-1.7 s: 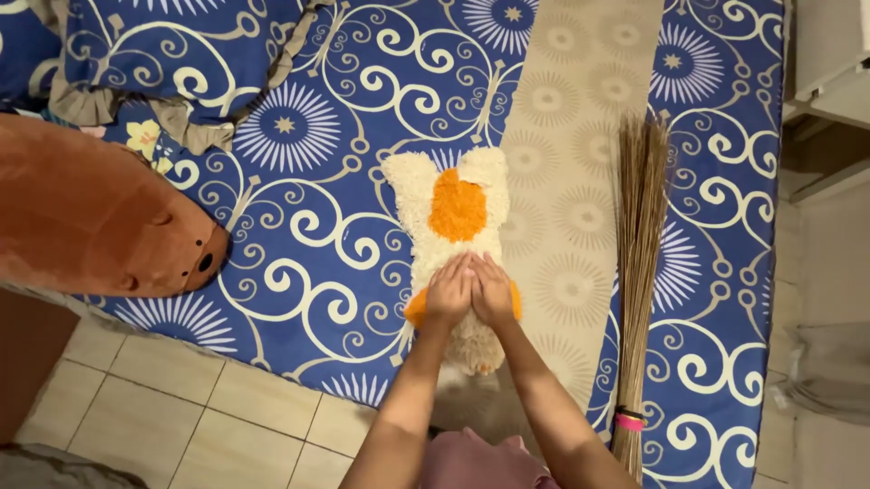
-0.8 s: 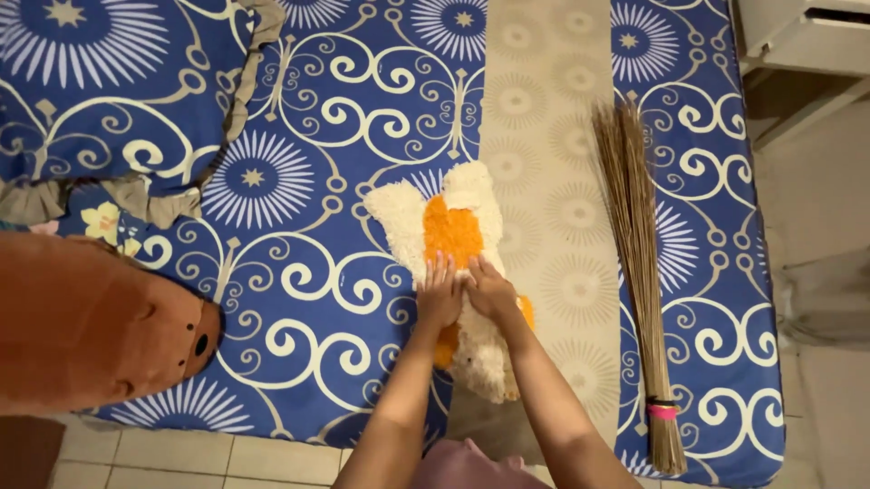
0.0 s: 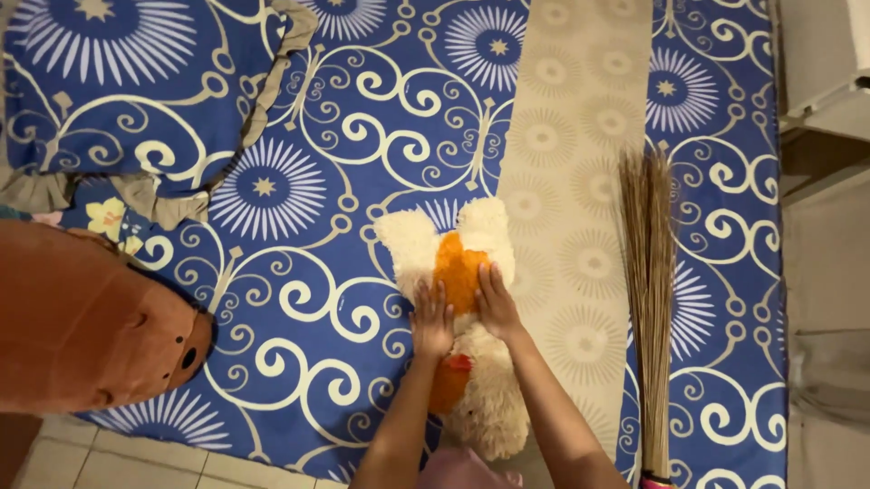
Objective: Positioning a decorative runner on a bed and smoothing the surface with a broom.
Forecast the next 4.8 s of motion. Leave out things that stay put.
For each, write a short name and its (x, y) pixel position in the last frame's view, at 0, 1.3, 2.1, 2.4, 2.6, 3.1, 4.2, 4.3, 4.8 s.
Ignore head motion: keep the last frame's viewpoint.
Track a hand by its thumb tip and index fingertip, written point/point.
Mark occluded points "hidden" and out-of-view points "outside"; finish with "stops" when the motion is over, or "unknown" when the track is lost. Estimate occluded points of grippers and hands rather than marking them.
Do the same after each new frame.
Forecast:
cream and orange plush dog: (464, 310) (427, 309) (258, 344) (210, 339) (189, 336) (123, 299) (58, 200) (65, 201) (100, 194)
left hand: (452, 305)/(440, 280) (432, 314)/(388, 295) (256, 359)/(198, 347) (201, 360)/(142, 348) (179, 358)/(115, 345) (122, 321)/(46, 319) (81, 206)/(21, 212) (91, 210)/(22, 211) (139, 222)/(65, 208)
right hand: (477, 288)/(481, 266) (445, 313)/(450, 283) (275, 346)/(273, 306) (228, 339)/(227, 298) (218, 333)/(215, 293) (152, 299)/(142, 258) (82, 183)/(67, 172) (93, 186)/(85, 175) (120, 188)/(112, 174)

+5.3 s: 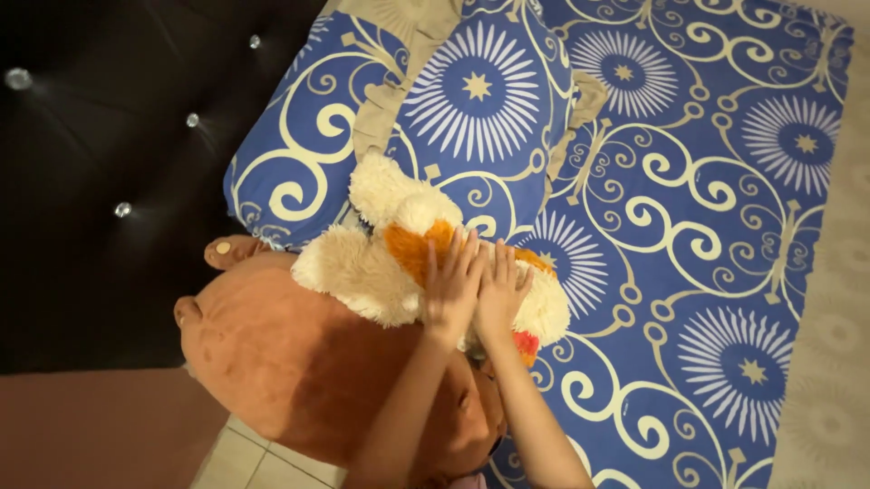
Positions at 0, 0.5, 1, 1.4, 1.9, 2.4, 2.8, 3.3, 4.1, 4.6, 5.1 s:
cream and orange plush dog: (442, 269) (430, 265) (431, 274) stops
left hand: (478, 267)/(489, 244) (432, 239)/(423, 214) (434, 258)/(435, 237) (453, 272)/(458, 247) (418, 297)/(422, 272) (403, 320)/(401, 290) (455, 370)/(450, 334) (484, 434)/(470, 398) (514, 462)/(502, 422) (531, 470)/(524, 429) (521, 470)/(513, 432)
right hand: (482, 277)/(482, 251) (477, 276)/(491, 262) (461, 280)/(476, 263) (457, 288)/(473, 264) (454, 320)/(481, 298) (468, 357)/(485, 332) (460, 370)/(468, 340) (488, 429)/(492, 394) (518, 454)/(527, 419) (535, 459)/(545, 421) (524, 463)/(533, 424)

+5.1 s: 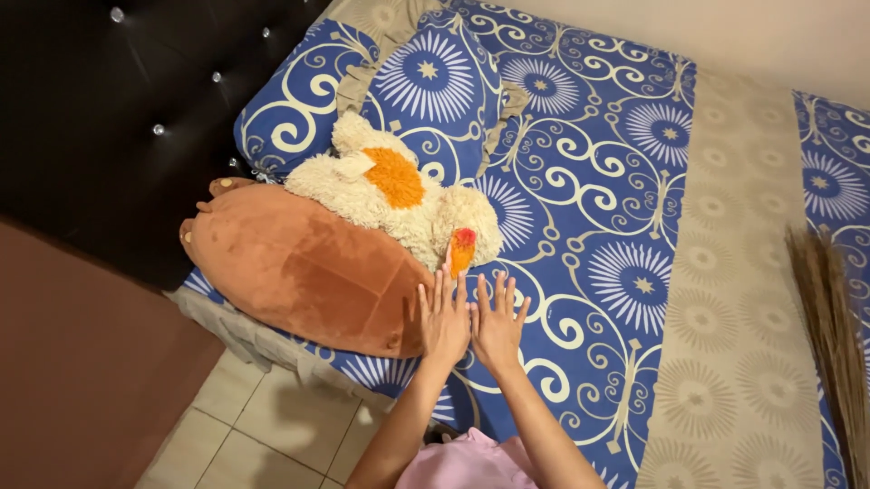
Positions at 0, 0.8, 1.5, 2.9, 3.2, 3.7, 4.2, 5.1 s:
left hand: (470, 306)/(463, 274) (455, 300)/(445, 268) (389, 316)/(368, 289) outside outside outside outside outside
right hand: (473, 306)/(478, 276) (459, 299)/(463, 270) (391, 314)/(387, 282) outside/(113, 477) outside outside outside outside

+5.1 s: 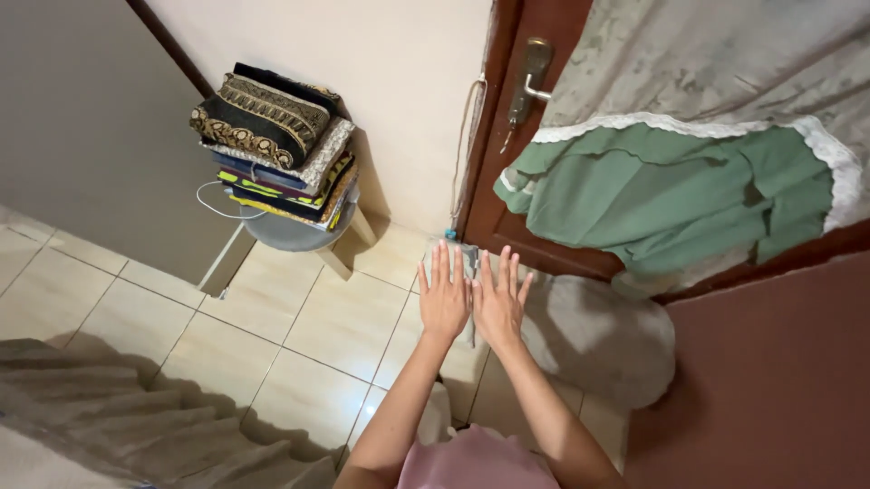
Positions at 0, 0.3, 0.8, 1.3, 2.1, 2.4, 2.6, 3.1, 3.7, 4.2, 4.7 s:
small white printed pillow: (459, 292) (459, 292) (459, 292) (459, 292) (459, 292) (459, 292) (459, 292) (450, 281) (446, 277) (443, 241) (434, 183)
left hand: (468, 281)/(458, 249) (467, 248)/(460, 216) (459, 225)/(453, 196) (459, 238)/(452, 215) (455, 264)/(448, 248) (452, 269)/(444, 253) (450, 274)/(442, 258) (450, 279)/(434, 268) (446, 273)/(431, 263) (443, 246)/(423, 234) (436, 198)/(406, 183)
right hand: (474, 285)/(483, 254) (474, 249)/(483, 222) (463, 226)/(468, 200) (461, 236)/(465, 213) (458, 263)/(463, 248) (454, 268)/(459, 255) (452, 272)/(459, 259) (451, 276)/(463, 263) (448, 278)/(460, 265) (447, 248)/(460, 232) (440, 196)/(456, 169)

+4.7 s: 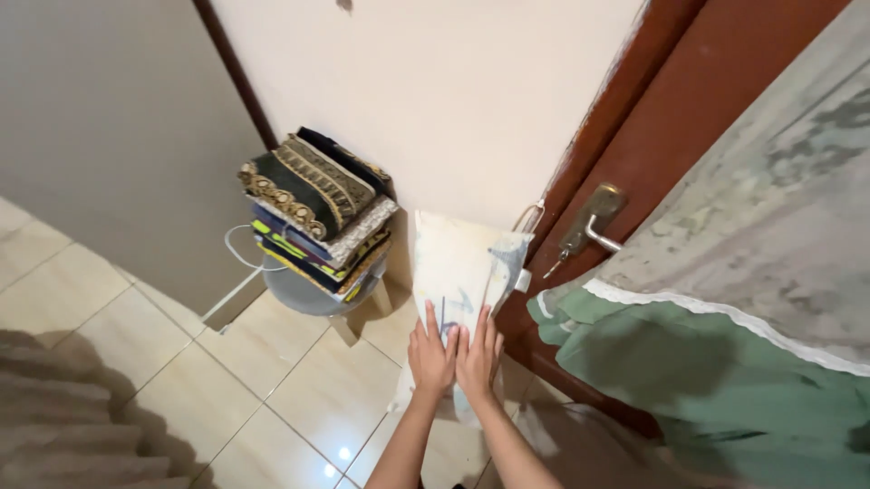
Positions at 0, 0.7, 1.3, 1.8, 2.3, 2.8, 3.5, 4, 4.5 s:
small white printed pillow: (458, 315) (398, 267) (202, 313) outside outside outside outside outside outside
left hand: (456, 330)/(428, 303) (399, 313)/(346, 287) (208, 364)/(130, 365) outside outside outside outside outside outside
right hand: (461, 328)/(485, 304) (407, 310)/(432, 276) (201, 361)/(208, 318) outside outside outside outside outside outside

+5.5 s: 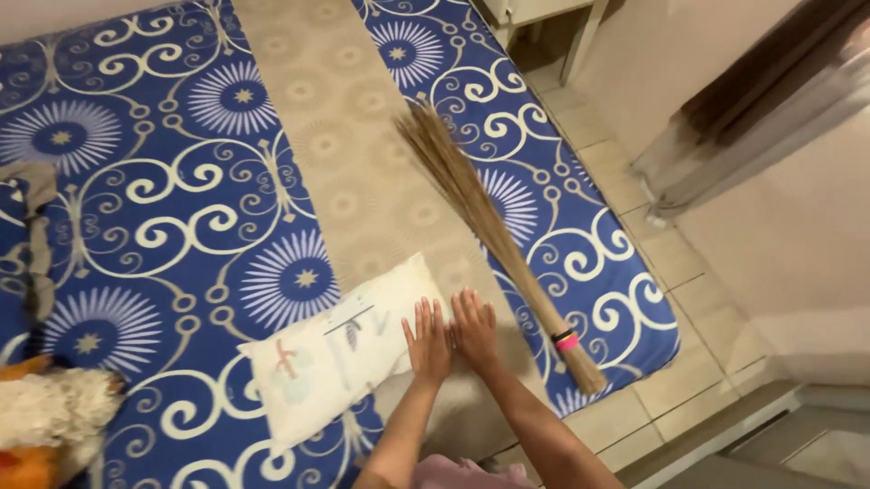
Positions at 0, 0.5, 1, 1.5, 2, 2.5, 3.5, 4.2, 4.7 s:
stick broom with pink band: (492, 238) (492, 238) (480, 222) (467, 244) (369, 303) (308, 355) (420, 322) (402, 335) (355, 352)
left hand: (449, 326)/(436, 300) (502, 287)/(492, 263) (510, 287)/(502, 269) (486, 309)/(475, 284) (391, 376)/(383, 343) (340, 399)/(330, 375) (335, 401)/(326, 374) (322, 401)/(311, 375) (337, 393)/(326, 368)
right hand: (449, 318)/(452, 293) (505, 280)/(507, 255) (510, 289)/(505, 256) (490, 311)/(489, 279) (402, 385)/(401, 347) (366, 439)/(348, 405) (452, 410)/(448, 375) (446, 431)/(436, 394) (410, 438)/(410, 432)

